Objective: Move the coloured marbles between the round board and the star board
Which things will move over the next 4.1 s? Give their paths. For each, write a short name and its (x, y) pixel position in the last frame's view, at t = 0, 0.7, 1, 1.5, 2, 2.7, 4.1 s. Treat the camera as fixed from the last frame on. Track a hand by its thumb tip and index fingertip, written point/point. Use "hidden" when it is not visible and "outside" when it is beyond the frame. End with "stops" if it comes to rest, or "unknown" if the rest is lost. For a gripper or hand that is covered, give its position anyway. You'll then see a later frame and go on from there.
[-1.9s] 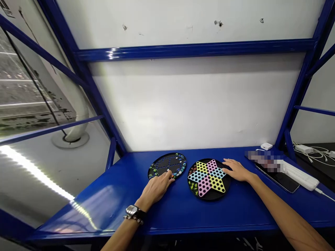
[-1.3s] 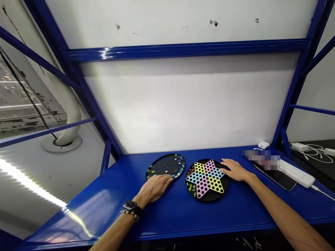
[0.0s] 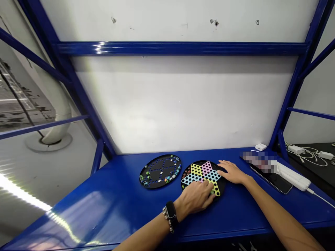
left hand: (217, 195)/(211, 193) (173, 171)/(176, 171) (174, 178)/(175, 176) (178, 173)/(176, 176) (205, 192)/(206, 194) (157, 172)/(162, 168) (146, 168)/(148, 167)

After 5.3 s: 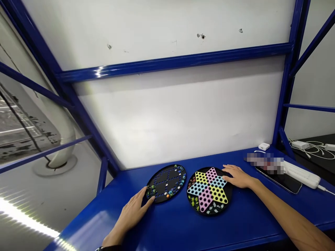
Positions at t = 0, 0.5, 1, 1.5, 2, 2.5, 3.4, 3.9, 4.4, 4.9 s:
left hand: (151, 197)/(148, 187) (160, 197)/(156, 186) (158, 193)/(161, 193) (175, 194)/(177, 195) (187, 177)/(187, 177) (189, 174)/(187, 175) (190, 176)/(188, 180) (187, 177)/(187, 179) (185, 162)/(183, 174) (210, 161)/(209, 168)

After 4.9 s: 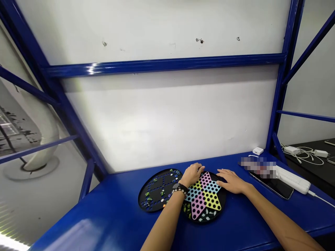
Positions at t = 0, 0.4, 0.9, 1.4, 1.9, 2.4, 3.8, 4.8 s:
left hand: (205, 165)/(203, 173) (176, 169)/(179, 172) (165, 195)/(171, 189) (173, 196)/(174, 197) (196, 172)/(199, 171) (176, 172)/(179, 170) (180, 184)/(186, 181) (201, 174)/(206, 172)

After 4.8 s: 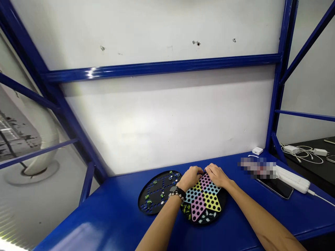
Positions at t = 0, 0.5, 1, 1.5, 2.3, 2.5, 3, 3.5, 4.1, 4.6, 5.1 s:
left hand: (201, 175)/(205, 173) (166, 181)/(171, 178) (178, 181)/(180, 179) (181, 185)/(184, 185) (186, 187)/(188, 185) (187, 186)/(188, 186) (179, 185)/(180, 184) (179, 194)/(180, 195) (175, 188)/(179, 186) (215, 178)/(219, 179) (178, 171)/(181, 168)
right hand: (206, 168)/(206, 175) (205, 171)/(203, 176) (205, 172)/(203, 177) (205, 173)/(203, 177) (204, 168)/(204, 173) (204, 168)/(204, 173) (205, 168)/(206, 174) (204, 169)/(206, 175) (210, 162)/(209, 167) (214, 157)/(210, 165) (211, 162)/(209, 171)

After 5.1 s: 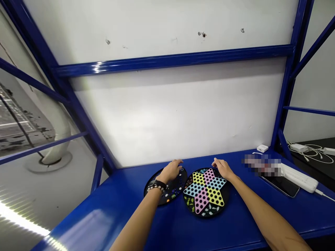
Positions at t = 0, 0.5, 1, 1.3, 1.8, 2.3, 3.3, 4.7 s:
left hand: (181, 166)/(185, 163) (184, 171)/(185, 170) (215, 172)/(217, 170) (202, 169)/(208, 166) (148, 194)/(152, 189) (158, 197)/(161, 193) (215, 173)/(217, 172) (177, 197)/(176, 198)

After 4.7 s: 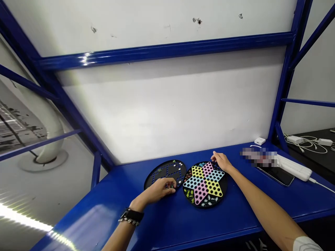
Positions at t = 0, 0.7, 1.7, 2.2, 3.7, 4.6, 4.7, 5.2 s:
left hand: (176, 189)/(176, 191) (226, 181)/(226, 181) (157, 172)/(157, 168) (168, 163)/(168, 163) (208, 183)/(211, 178) (176, 189)/(172, 193) (176, 189)/(172, 193) (176, 190)/(175, 193)

